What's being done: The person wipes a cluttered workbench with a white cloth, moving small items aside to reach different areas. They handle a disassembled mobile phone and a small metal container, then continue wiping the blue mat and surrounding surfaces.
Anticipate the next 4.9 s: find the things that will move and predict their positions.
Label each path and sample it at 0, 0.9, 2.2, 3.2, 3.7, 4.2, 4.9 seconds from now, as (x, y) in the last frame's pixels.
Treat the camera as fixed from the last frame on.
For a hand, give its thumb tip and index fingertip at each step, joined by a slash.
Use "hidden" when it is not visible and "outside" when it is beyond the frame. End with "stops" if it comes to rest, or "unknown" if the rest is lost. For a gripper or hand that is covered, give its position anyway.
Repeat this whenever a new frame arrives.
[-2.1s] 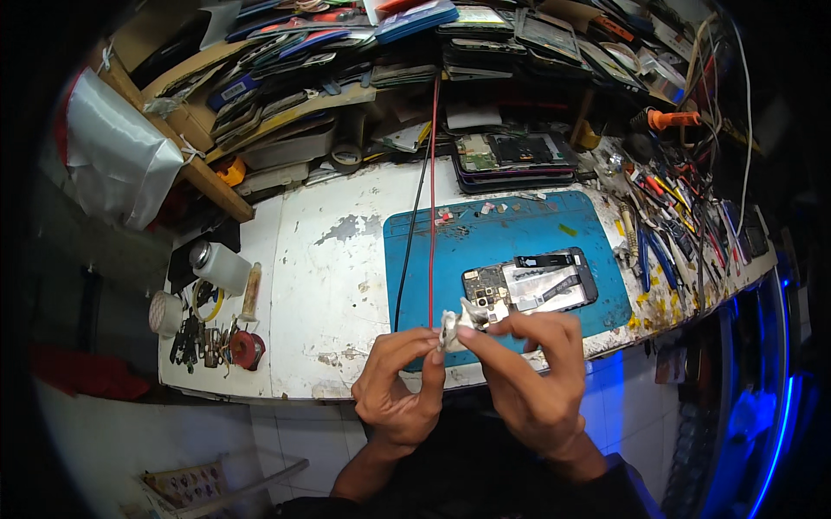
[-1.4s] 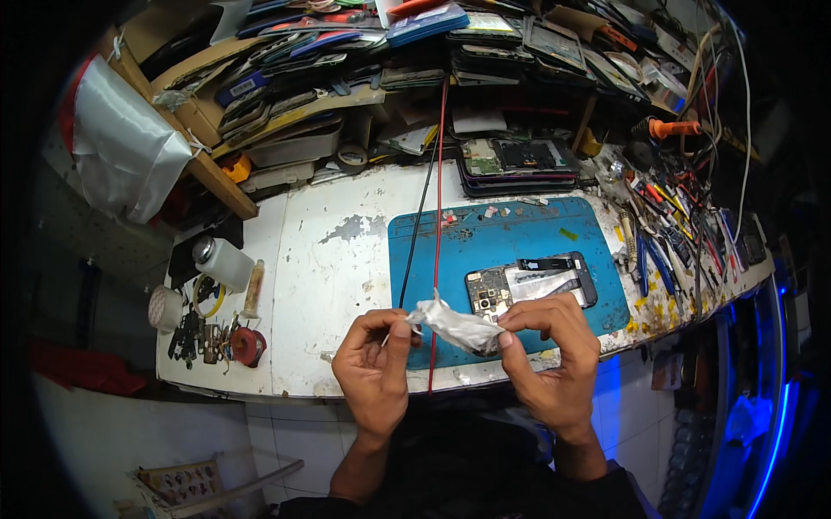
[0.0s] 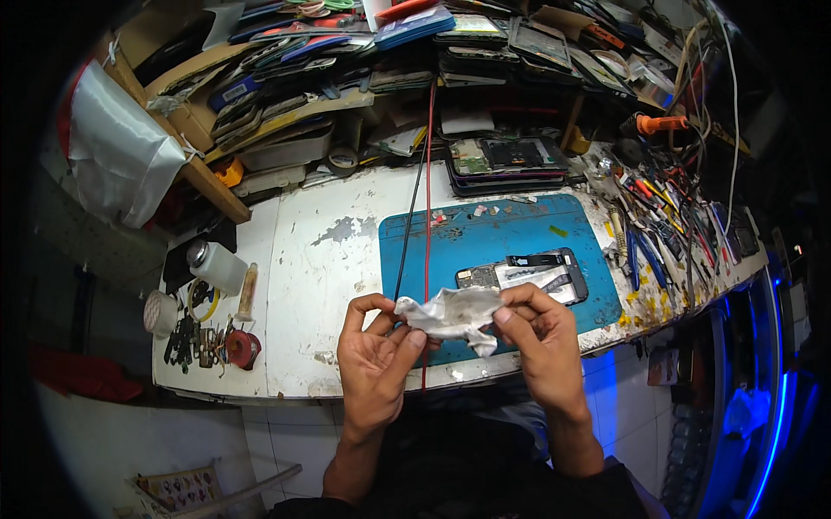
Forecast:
crumpled white cloth: (452, 315) (439, 336) (483, 356) (635, 352) (641, 355) (612, 312) (602, 292)
disassembled mobile phone: (522, 282) (522, 282) (522, 282) (525, 292) (379, 287) (304, 326) (313, 321)
left hand: (418, 337)/(390, 304) (435, 326)/(391, 288) (474, 381)/(470, 350) (498, 334)/(486, 240) (363, 350)/(285, 284) (303, 367)/(259, 339) (416, 393)/(401, 360)
right hand: (494, 315)/(488, 301) (479, 345)/(480, 316) (491, 363)/(507, 330) (654, 356)/(651, 327) (657, 362)/(660, 332) (618, 316)/(623, 298) (600, 303)/(605, 286)

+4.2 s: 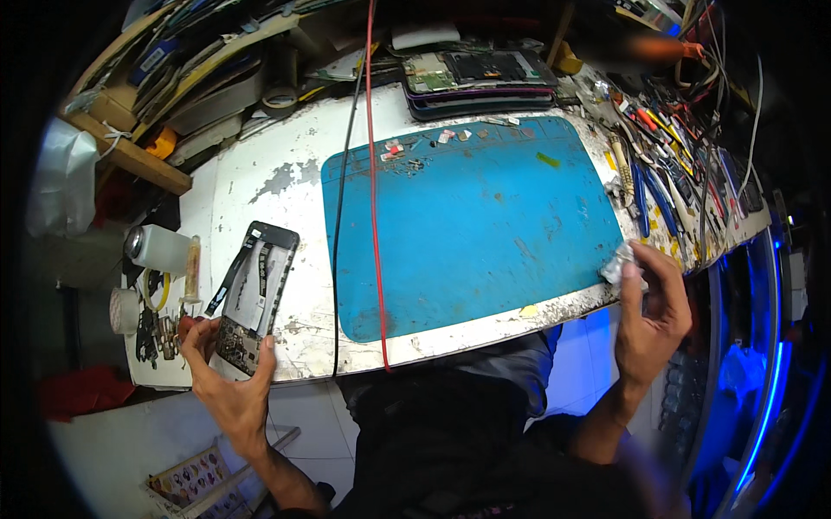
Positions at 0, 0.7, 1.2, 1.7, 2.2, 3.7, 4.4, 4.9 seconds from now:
crumpled white cloth: (618, 263) (602, 236) (575, 237) (569, 237) (551, 252) (400, 248) (545, 156) (473, 167)
left hand: (261, 344)/(209, 323) (383, 367)/(361, 329) (353, 364)/(359, 349) (348, 375)/(355, 358) (350, 374)/(358, 351) (362, 377)/(364, 351) (367, 378)/(367, 354) (371, 379)/(370, 356)
right hand: (625, 268)/(632, 247) (603, 250)/(610, 231) (565, 274)/(569, 252) (565, 265)/(563, 255) (569, 293)/(557, 261) (439, 289)/(412, 264) (561, 171)/(555, 154) (488, 188)/(485, 174)

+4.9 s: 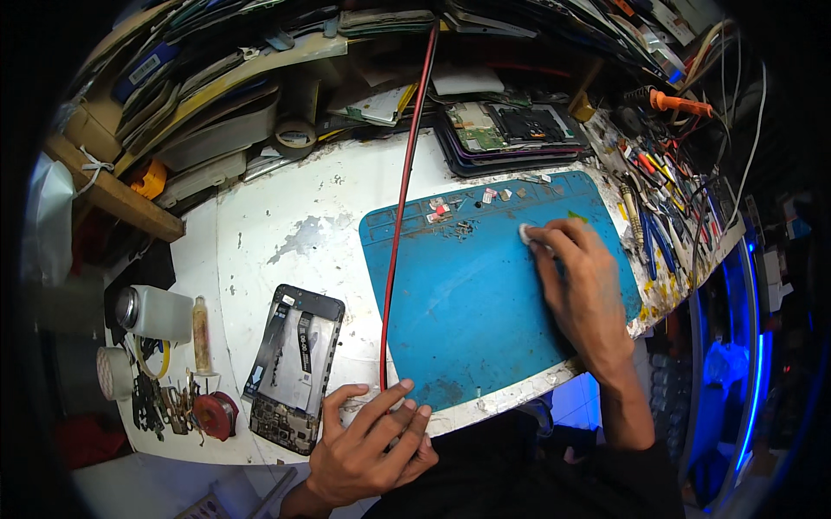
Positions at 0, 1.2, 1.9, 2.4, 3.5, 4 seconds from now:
crumpled white cloth: (526, 234) (551, 242) (563, 252) stops
right hand: (529, 249)/(526, 235) (543, 267)/(548, 228) (448, 288)/(471, 214) (434, 315)/(444, 238) (459, 300)/(489, 229) (418, 330)/(440, 243)

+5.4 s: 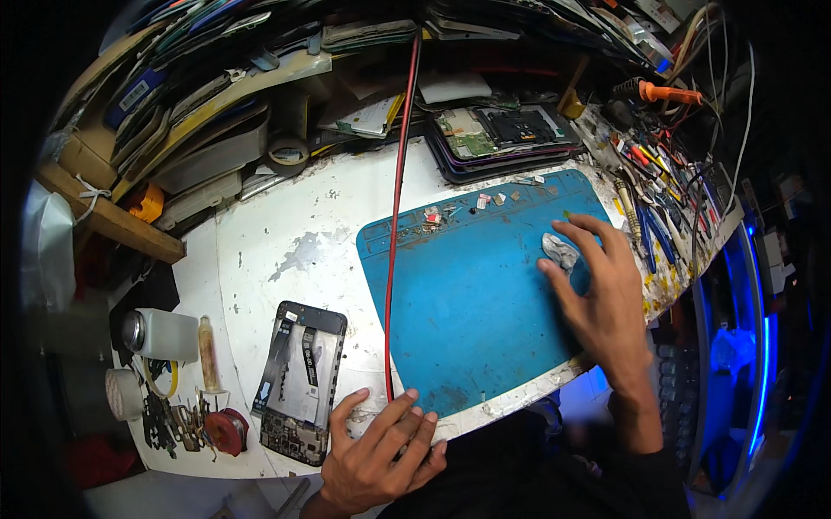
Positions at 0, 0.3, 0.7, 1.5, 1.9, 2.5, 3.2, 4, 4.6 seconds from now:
crumpled white cloth: (561, 252) (495, 247) (409, 259) (493, 229) (515, 249) (608, 214) (492, 372) (536, 326) (443, 372)
left hand: (435, 443)/(426, 424) (466, 471)/(424, 404) (509, 434)/(427, 332) (499, 426)/(423, 335) (450, 387)/(425, 330) (436, 378)/(422, 328) (441, 387)/(420, 327) (448, 401)/(389, 310) (441, 437)/(433, 409)
right hand: (548, 261)/(557, 228) (515, 270)/(507, 248) (433, 291)/(418, 266) (503, 257)/(494, 237) (531, 263)/(528, 247) (606, 232)/(603, 217) (501, 398)/(494, 380) (539, 344)/(538, 326) (464, 379)/(447, 357)

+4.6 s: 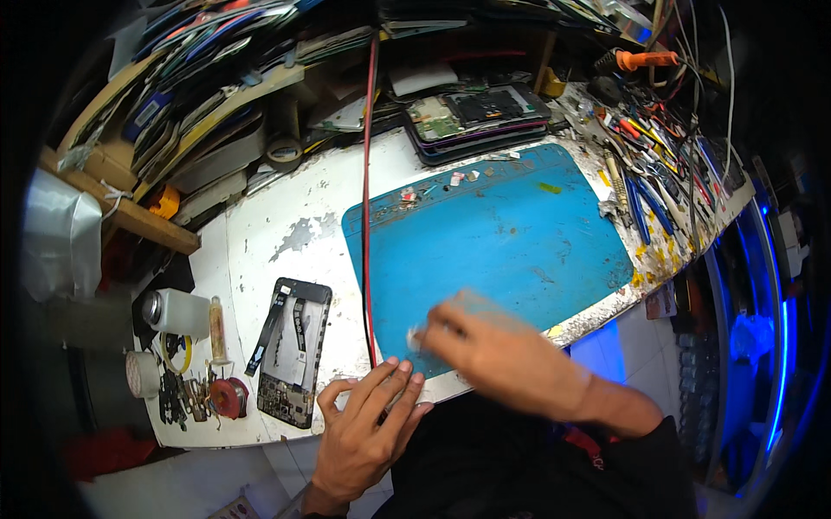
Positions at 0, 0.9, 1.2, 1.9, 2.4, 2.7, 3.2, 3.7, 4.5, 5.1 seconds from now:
crumpled white cloth: (415, 337) (452, 356) (426, 348) (545, 319) (609, 299) (638, 289) (634, 268) (628, 246) stops
left hand: (425, 410)/(416, 380) (422, 417)/(413, 383) (415, 417)/(390, 383) (401, 395)/(401, 378) (457, 423)/(411, 358) (614, 412)/(567, 307) (485, 330)/(389, 284) (488, 340)/(396, 290) (608, 303)/(558, 232) (605, 307)/(558, 233)
right hand: (443, 349)/(426, 327) (483, 371)/(468, 353) (449, 373)/(438, 352) (643, 295)/(637, 267) (641, 312)/(626, 281) (637, 316)/(622, 282) (641, 303)/(627, 275) (630, 246)/(631, 232) (543, 181)/(542, 172) (648, 280)/(638, 265)

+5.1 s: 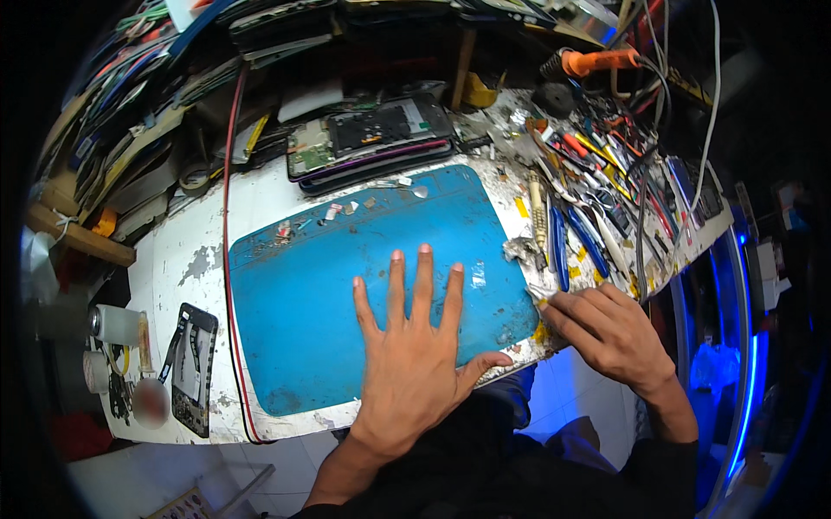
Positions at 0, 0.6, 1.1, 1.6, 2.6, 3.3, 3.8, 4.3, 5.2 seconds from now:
disassembled mobile phone: (193, 370) (193, 370) (193, 370) (193, 370) (193, 370) (193, 370) (199, 365) (206, 358) (349, 351)
left hand: (504, 358)/(454, 270) (505, 350)/(453, 266) (512, 350)/(459, 268) (514, 358)/(464, 266) (530, 400)/(485, 276) (536, 394)/(508, 294) (211, 405)/(179, 396) (229, 403)/(170, 376) (335, 419)/(259, 350)
right hand: (567, 329)/(553, 313) (487, 271)/(494, 257) (490, 264)/(501, 253) (549, 304)/(550, 293) (546, 321)/(550, 299) (541, 260)/(536, 228) (560, 251)/(555, 234) (560, 236)/(555, 223) (523, 259)/(522, 224)

